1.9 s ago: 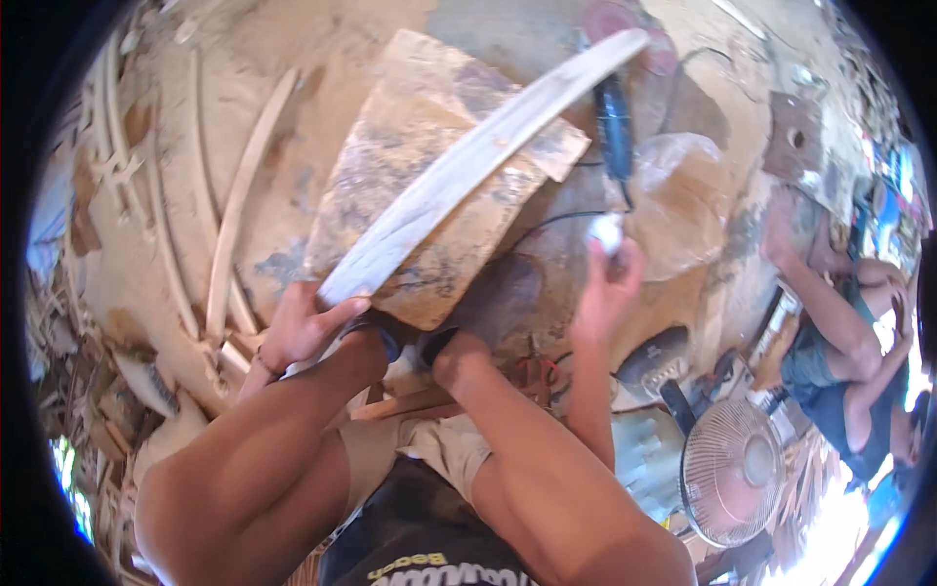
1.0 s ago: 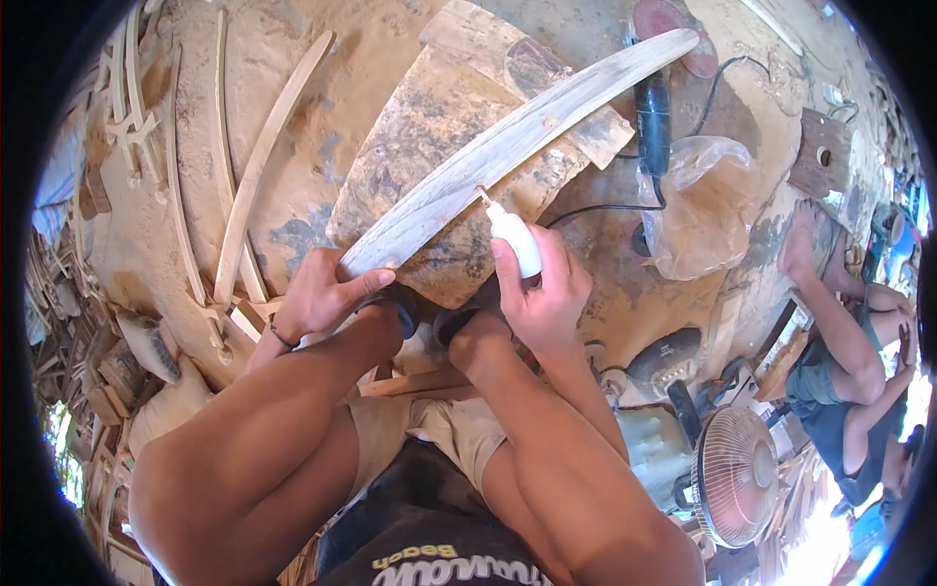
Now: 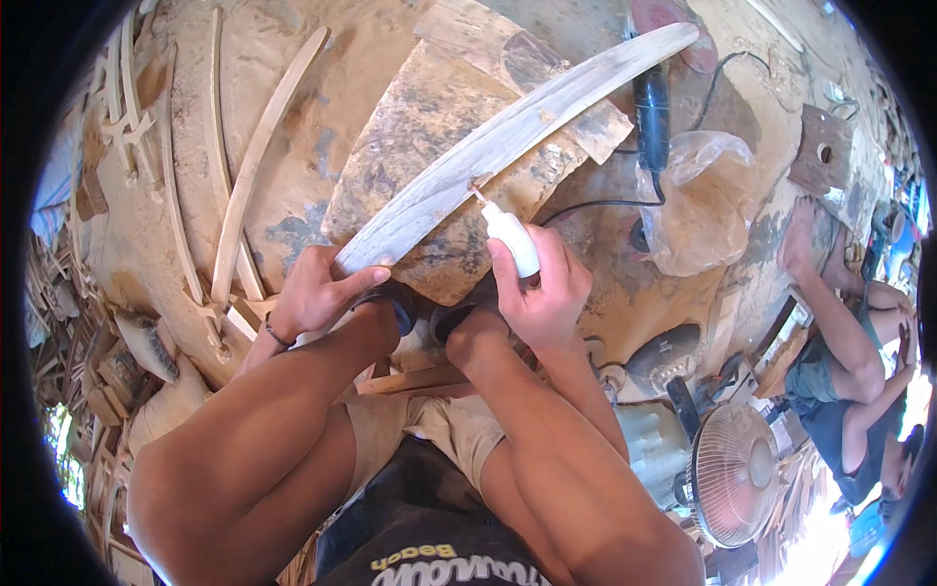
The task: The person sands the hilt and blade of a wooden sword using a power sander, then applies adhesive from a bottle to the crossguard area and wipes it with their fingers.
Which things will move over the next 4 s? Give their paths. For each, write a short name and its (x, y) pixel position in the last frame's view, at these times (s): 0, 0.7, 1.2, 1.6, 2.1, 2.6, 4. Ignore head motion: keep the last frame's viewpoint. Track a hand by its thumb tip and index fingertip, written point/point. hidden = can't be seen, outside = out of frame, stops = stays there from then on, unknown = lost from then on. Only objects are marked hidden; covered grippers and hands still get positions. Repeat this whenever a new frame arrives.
curved wooden sword with crossguard: (463, 170) (461, 171) (460, 172) (457, 173) (452, 175) (445, 178) (455, 179)
small white glue bottle: (509, 237) (516, 237) (505, 238) (505, 244) (509, 240) (613, 179) (587, 175)
right hand: (490, 245)/(513, 233) (505, 241)/(524, 224) (492, 247)/(512, 231) (488, 251)/(508, 235) (500, 241)/(521, 226) (604, 180)/(623, 173) (677, 187)/(683, 188)

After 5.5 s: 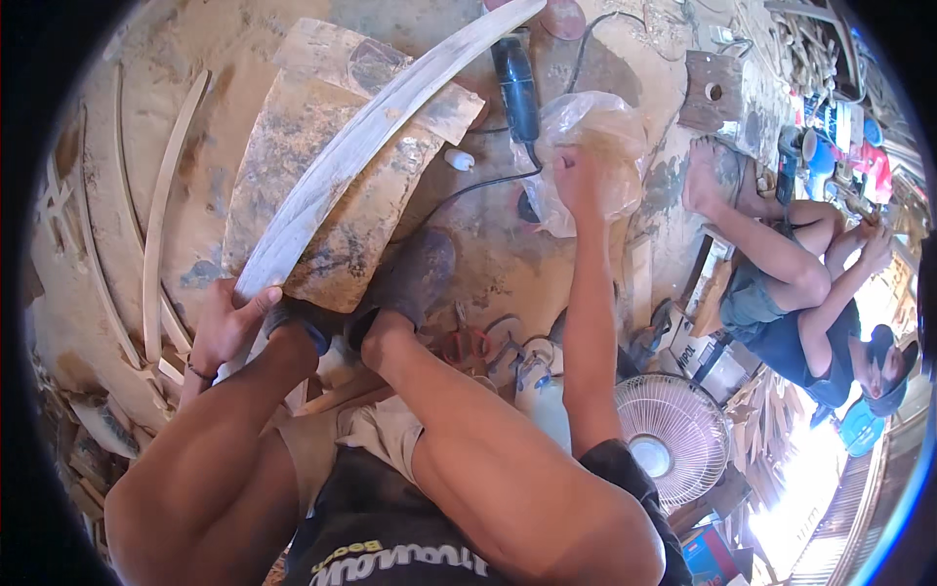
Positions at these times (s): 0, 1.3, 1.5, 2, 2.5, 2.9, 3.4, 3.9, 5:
curved wooden sword with crossguard: (337, 167) (333, 189) (333, 191) (331, 190) (335, 163) (334, 163) (332, 164) (329, 190) (329, 192)
right hand: (570, 156)/(575, 156) (358, 218)/(358, 184) (367, 222)/(395, 162) (381, 183)/(405, 114) (569, 162)/(571, 155) (566, 168)/(566, 163) (596, 165)/(605, 165) (506, 171)/(513, 155) (328, 247)/(330, 185)

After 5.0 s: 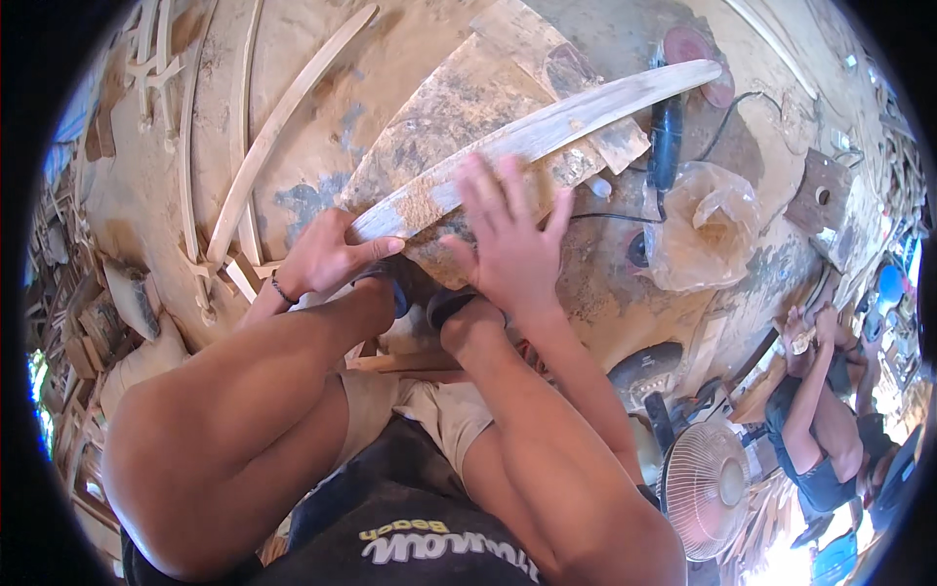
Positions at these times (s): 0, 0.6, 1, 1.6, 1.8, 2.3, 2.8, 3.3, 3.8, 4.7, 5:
small white glue bottle: (599, 186) (599, 186) (599, 186) (600, 187) (630, 211) (512, 214) (525, 212) (517, 210) (495, 218) (504, 221) (550, 211)
right hand: (459, 221)/(482, 163) (484, 247)/(492, 214) (581, 196)/(614, 198) (592, 194)/(608, 177) (604, 196)/(629, 192) (491, 214)/(519, 211) (498, 212)/(526, 220) (490, 212)/(518, 214) (469, 221)/(496, 221) (483, 219)/(508, 220) (533, 210)/(554, 212)

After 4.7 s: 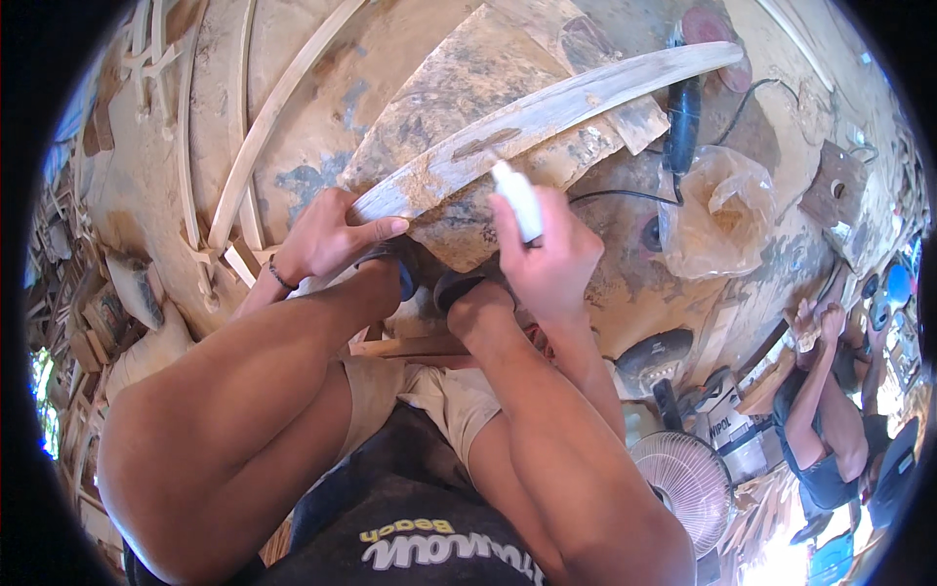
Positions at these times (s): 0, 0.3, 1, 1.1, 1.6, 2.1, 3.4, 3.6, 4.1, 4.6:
curved wooden sword with crossguard: (471, 151) (471, 149) (427, 116) (423, 109) (389, 43) (391, 53) (411, 73) stops
small white glue bottle: (517, 201) (566, 191) (727, 231) (720, 218) (610, 143) (605, 134) (605, 134) (605, 134) (609, 135) (414, 154)
left hand: (405, 226)/(361, 239) (400, 225)/(370, 226) (347, 153)/(316, 158) (345, 148)/(318, 163) (335, 86)/(360, 60) (347, 86)/(369, 61) (373, 88)/(381, 87) (373, 96)/(381, 89) (360, 86)/(377, 82) (330, 80)/(359, 73)
right hand: (494, 199)/(520, 200) (547, 189)/(569, 192) (730, 228)/(723, 218) (714, 219)/(718, 209) (599, 152)/(623, 136) (569, 183)/(589, 163) (383, 151)/(380, 113) (391, 158)/(392, 109) (576, 148)/(629, 129) (407, 164)/(435, 157)

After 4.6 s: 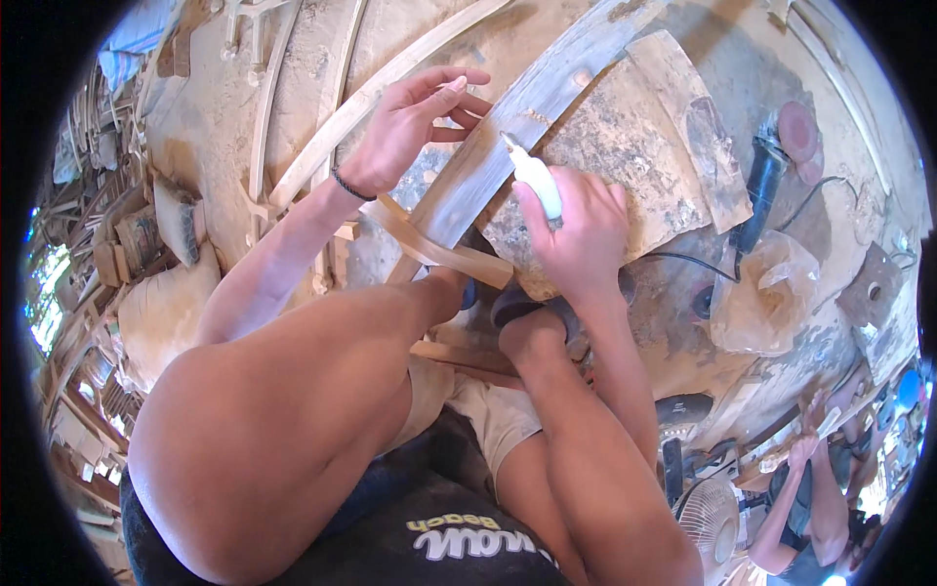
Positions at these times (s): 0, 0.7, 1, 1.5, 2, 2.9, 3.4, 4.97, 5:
small white glue bottle: (536, 182) (533, 178) (674, 181) (690, 190) stops
left hand: (461, 81)/(486, 81) (454, 81)/(483, 81) (454, 87)/(482, 83) (455, 99)/(482, 85) (351, 263)/(350, 253) unknown
right hand: (519, 187)/(546, 187) (517, 181)/(543, 188) (652, 183)/(676, 174) (680, 234)/(713, 222) (603, 230)/(623, 208) unknown

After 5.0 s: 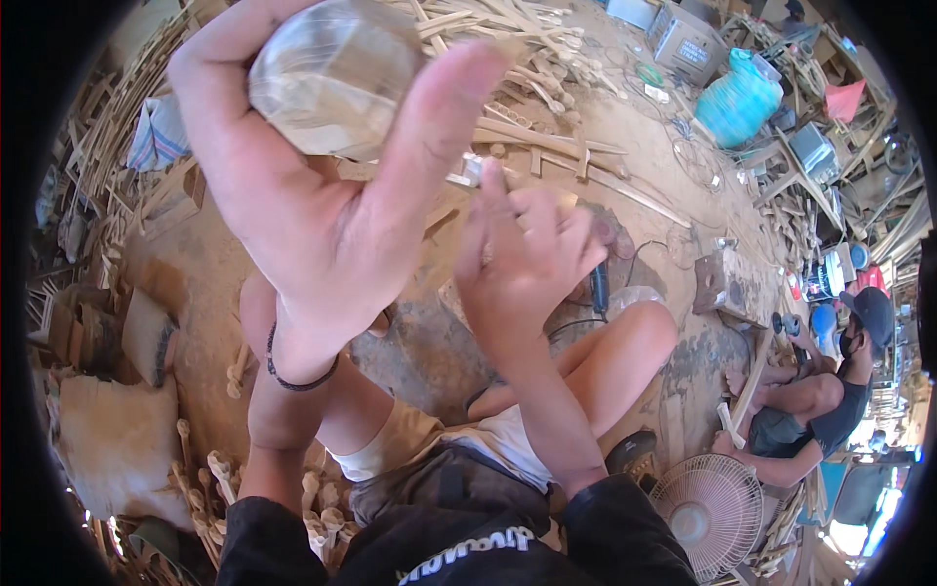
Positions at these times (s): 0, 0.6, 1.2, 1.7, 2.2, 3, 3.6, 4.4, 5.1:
curved wooden sword with crossguard: (444, 168) (474, 144) (437, 164) (379, 155) (379, 175) (388, 183) (399, 185) (384, 172) (401, 183)
small white glue bottle: (552, 266) (552, 266) (552, 266) (532, 284) (471, 289) (481, 288) (487, 296) (498, 295) (479, 286)
left hand: (407, 66)/outside (382, 29)/(285, 13) (179, 162)/(217, 144) (225, 281)/(206, 220) (228, 322)/(208, 255) (237, 306)/(232, 280) (219, 294)/(247, 300) (225, 351)/(202, 240) (172, 288)/(169, 251)
right hand: (482, 213)/(479, 190) (408, 241)/(474, 152) (538, 272)/(554, 273) (496, 281)/(531, 257) (423, 288)/(464, 272) (434, 281)/(473, 269) (439, 290)/(475, 276) (458, 290)/(491, 276) (433, 281)/(471, 268)

